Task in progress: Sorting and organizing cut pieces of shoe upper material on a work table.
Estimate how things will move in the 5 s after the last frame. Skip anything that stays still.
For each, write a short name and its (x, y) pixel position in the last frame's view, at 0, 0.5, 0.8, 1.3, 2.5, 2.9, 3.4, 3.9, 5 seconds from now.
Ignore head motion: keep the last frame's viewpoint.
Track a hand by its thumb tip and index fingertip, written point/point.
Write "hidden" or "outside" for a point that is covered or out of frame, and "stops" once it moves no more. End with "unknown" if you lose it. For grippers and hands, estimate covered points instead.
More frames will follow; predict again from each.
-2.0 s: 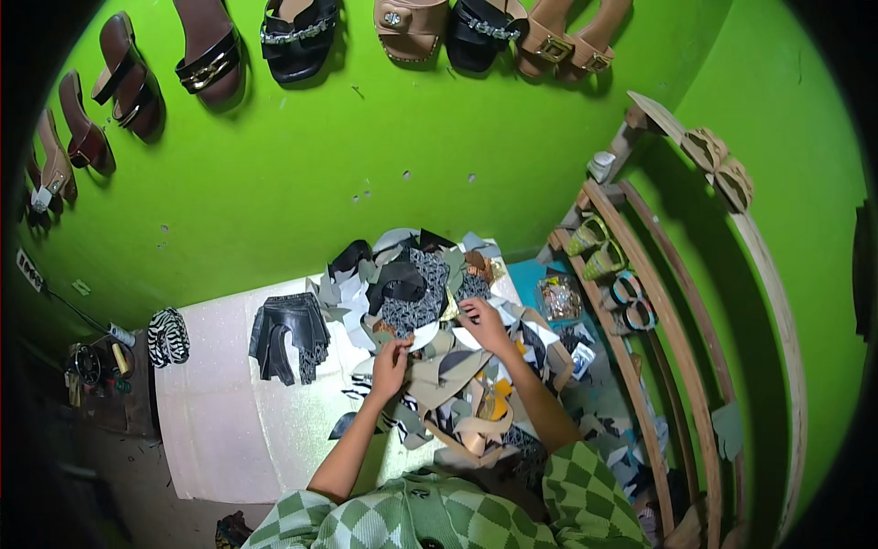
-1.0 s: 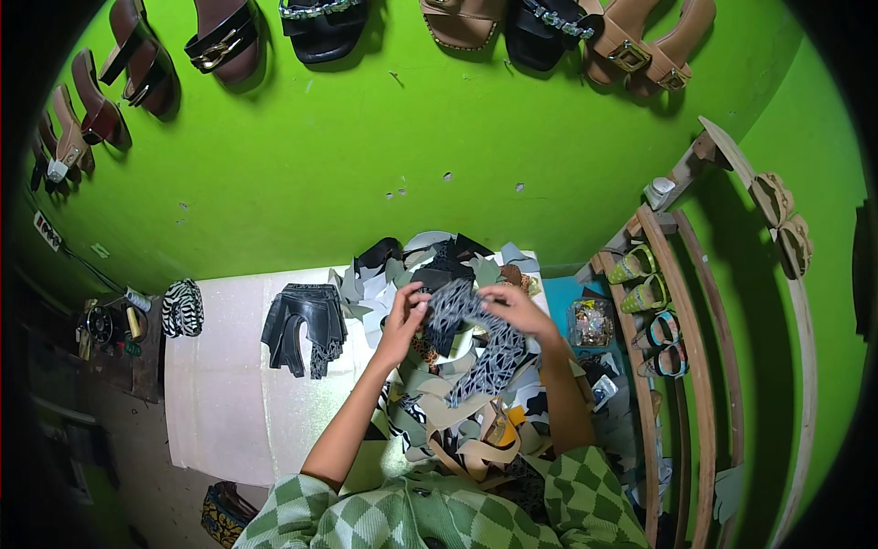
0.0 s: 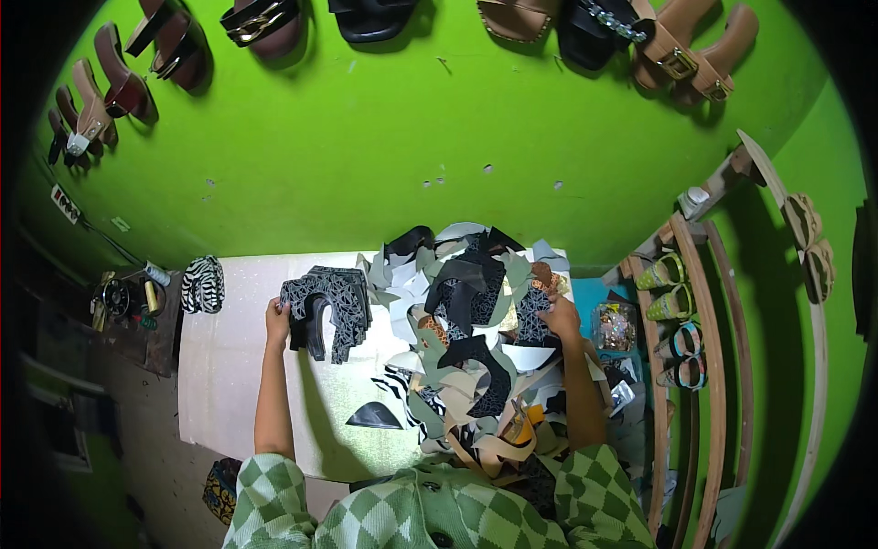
gray patterned U-shaped piece: (532, 313) (549, 315) (519, 309) (356, 272) (325, 293) (325, 293) (325, 293) (325, 293) hidden
gray patterned U-shaped piece: hidden hidden hidden hidden (556, 299) (553, 285) (494, 293) (408, 336) (318, 295)
left hand: (287, 304)/(285, 298) (376, 301)/(363, 280) (486, 316)/(481, 287) (319, 294)/(311, 293) (493, 284)/(488, 262) (496, 284)/(487, 254) (442, 279)/(452, 259) (384, 345)/(392, 338) (323, 372)/(317, 356)
right hand: (540, 313)/(552, 298) (562, 327)/(567, 320) (551, 323)/(556, 318) (510, 304)/(516, 298) (570, 288)/(574, 269) (577, 272)/(579, 259) (572, 300)/(571, 280) (480, 358)/(482, 352) (407, 425)/(416, 405)

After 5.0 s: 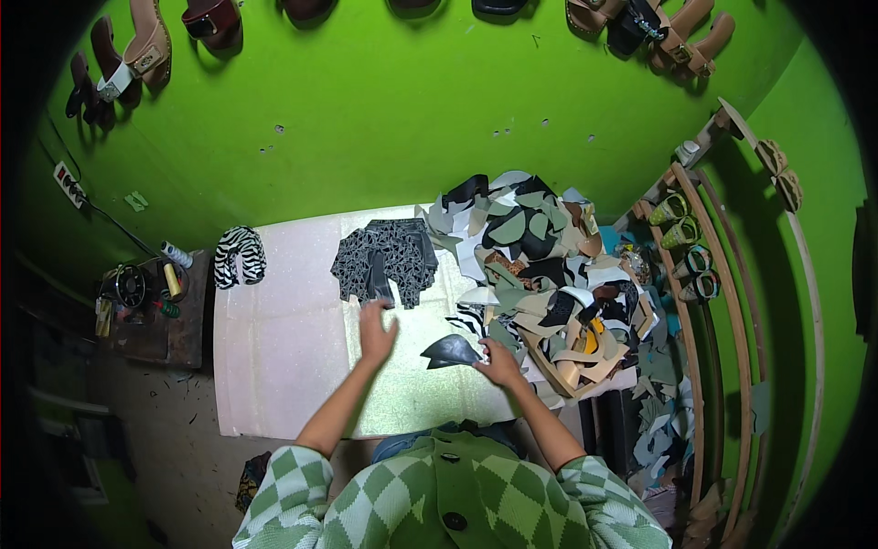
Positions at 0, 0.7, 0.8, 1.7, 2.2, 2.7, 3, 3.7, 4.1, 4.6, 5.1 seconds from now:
black half-moon piece: (450, 351) (454, 348) (463, 344) (480, 319) stops
black curved triangular piece: hidden hidden hidden hidden hidden (502, 211) (496, 215) (503, 272) (492, 281) (476, 311) (460, 335)
left hand: (393, 321)/(386, 305) (437, 368)/(429, 351) (447, 366)/(434, 346) (462, 297)/(459, 294) (475, 240)/(473, 231) (495, 204)/(488, 207) (490, 209)/(488, 204) (507, 262)/(505, 255) (495, 274)/(493, 270) (477, 301)/(477, 296) (462, 328)/(463, 324)
right hand: (476, 365)/(482, 344) (509, 280)/(502, 272) (523, 247)/(523, 230) (539, 270)/(530, 253) (533, 204)/(532, 197) (551, 220)/(546, 214) (559, 194)/(559, 189) (522, 216)/(509, 216) (522, 244)/(516, 224) (577, 293)/(564, 278) (526, 264)/(532, 260)

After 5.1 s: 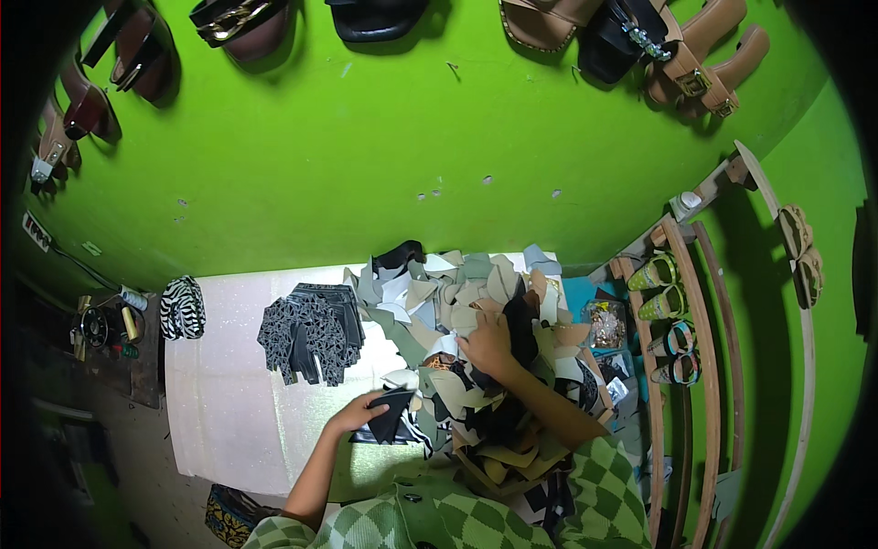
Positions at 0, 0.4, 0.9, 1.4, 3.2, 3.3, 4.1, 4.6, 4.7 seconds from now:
black curved triangular piece: (388, 413) (382, 423) (388, 413) (373, 424) (379, 433) (379, 435) (361, 437) hidden hidden
left hand: (389, 408)/(393, 399) (382, 417)/(383, 407) (390, 406)/(391, 396) (373, 418)/(374, 407) (387, 431)/(380, 408) (387, 431)/(376, 403) (361, 411)/(353, 392) (387, 400)/(371, 380) (400, 399)/(384, 377)
right hand: (464, 343)/(474, 336) (449, 332)/(440, 325) (457, 327)/(449, 322) (453, 319)/(450, 317) (433, 325)/(427, 311) (439, 320)/(435, 304) (429, 349)/(430, 351) (427, 331)/(416, 320) (425, 330)/(414, 318)

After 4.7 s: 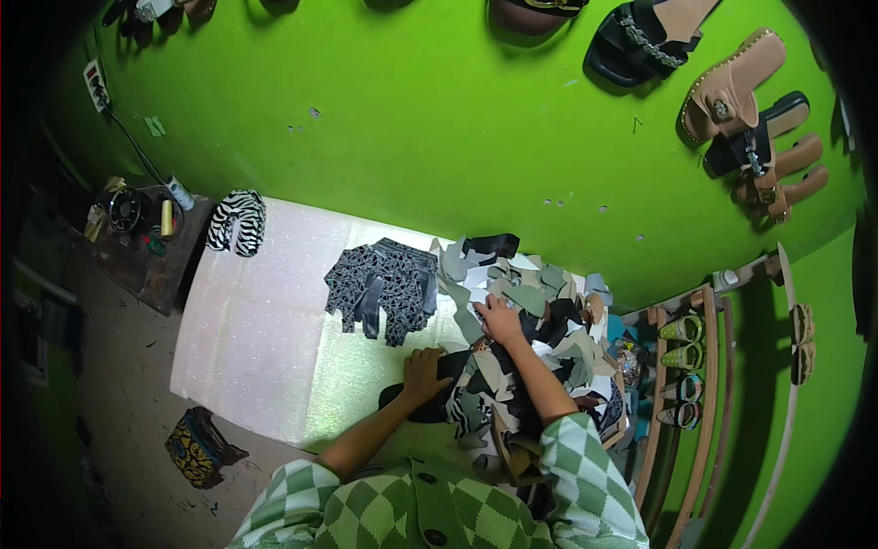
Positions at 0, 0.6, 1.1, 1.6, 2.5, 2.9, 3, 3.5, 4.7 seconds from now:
black half-moon piece: (451, 368) (435, 370) (427, 377) (418, 395) (412, 401) stops
white half-moon piece: hidden hidden hidden hidden (514, 315) (424, 301) (413, 324) (408, 355) (387, 345)
left hand: (448, 375)/(441, 351) (432, 382)/(434, 363) (430, 378)/(431, 358) (416, 400)/(414, 380) (504, 312)/(500, 294) (416, 304)/(409, 292) (402, 327)/(396, 315) (399, 355)/(406, 350) (379, 348)/(389, 351)
right hand: (487, 319)/(481, 305) (496, 320)/(493, 313) (502, 314)/(502, 304) (501, 324)/(513, 308) (525, 299)/(528, 296) (516, 312)/(530, 298) (491, 326)/(500, 315) (445, 357)/(444, 345) (500, 317)/(503, 317)

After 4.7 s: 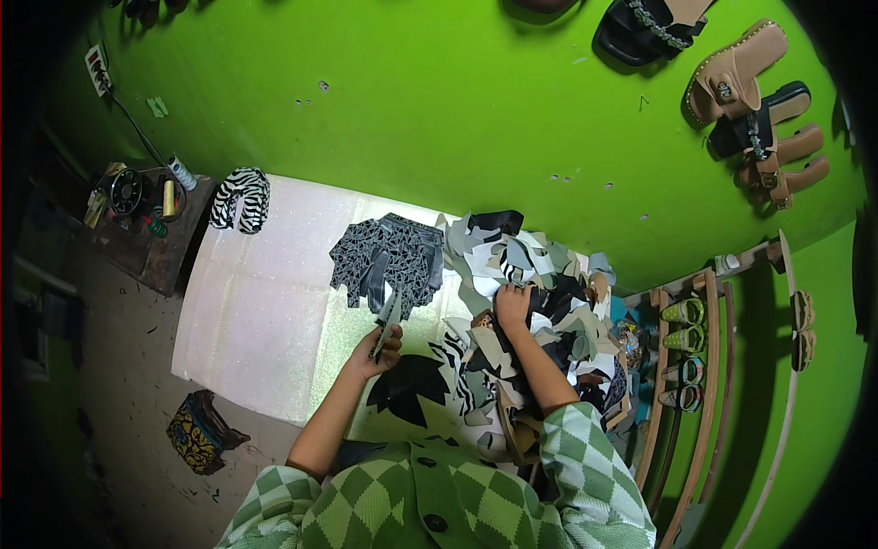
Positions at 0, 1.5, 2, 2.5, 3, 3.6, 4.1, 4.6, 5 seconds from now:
white half-moon piece: (391, 321) (436, 378) (338, 329) (329, 310) stops
stack of black and pale pieces: (406, 390) (419, 398) (321, 347) (316, 324) stops
gray patterned half-moon piece: hidden hidden hidden hidden (493, 332) (506, 334) (506, 314) (522, 317) (507, 310)
left hand: (384, 324)/(394, 327) (420, 390)/(406, 371) (322, 342)/(317, 325) (314, 324)/(294, 290) (320, 318)/(302, 288) (482, 357)/(501, 320) (492, 330)/(492, 305) (518, 347)/(508, 316) (506, 334)/(493, 291)
right hand: (504, 294)/(507, 294) (498, 307)/(495, 309) (509, 334)/(511, 314) (489, 362)/(481, 336) (528, 342)/(528, 342) (549, 358)/(547, 354) (564, 363)/(558, 358) stops

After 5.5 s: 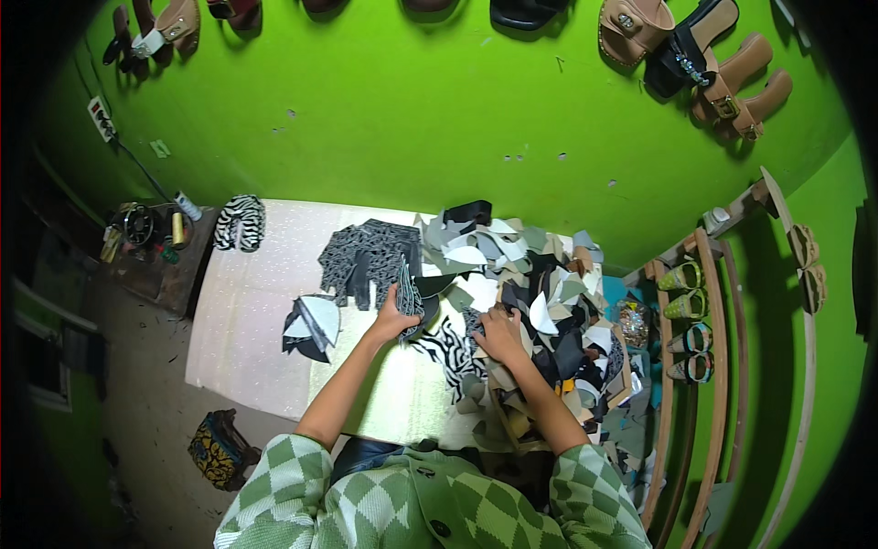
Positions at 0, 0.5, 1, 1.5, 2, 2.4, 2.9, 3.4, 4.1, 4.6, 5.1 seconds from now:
gray patterned U-shaped piece: (365, 246) (365, 246) (365, 246) (365, 246) (365, 246) (368, 250) (370, 248) (353, 261) (345, 363) (345, 361) (337, 362)
gray patterned half-moon piece: (409, 298) (350, 333) (323, 333) (288, 315) (270, 309) stops
gray patterned half-moon piece: (473, 324) (450, 316) (344, 322) (300, 313) (284, 304) (284, 304) (284, 304) (284, 304) (284, 304) (310, 315) (337, 346)
left hand: (422, 317)/(405, 285) (368, 355)/(344, 320) (325, 358)/(312, 316) (293, 341)/(281, 301) (294, 304)/(273, 272) (347, 281)/(336, 264) (351, 279)/(337, 262) (340, 291)/(320, 267) (299, 349)/(291, 341) (317, 338)/(318, 337) (336, 342)/(335, 329)
right hand: (478, 336)/(483, 318) (457, 308)/(462, 299) (349, 326)/(359, 311) (304, 320)/(323, 299) (375, 277)/(381, 260) (393, 287)/(409, 263) (389, 276)/(405, 258) (379, 277)/(400, 263) (378, 377)/(387, 358) (375, 380)/(383, 367) (363, 345)/(364, 338)

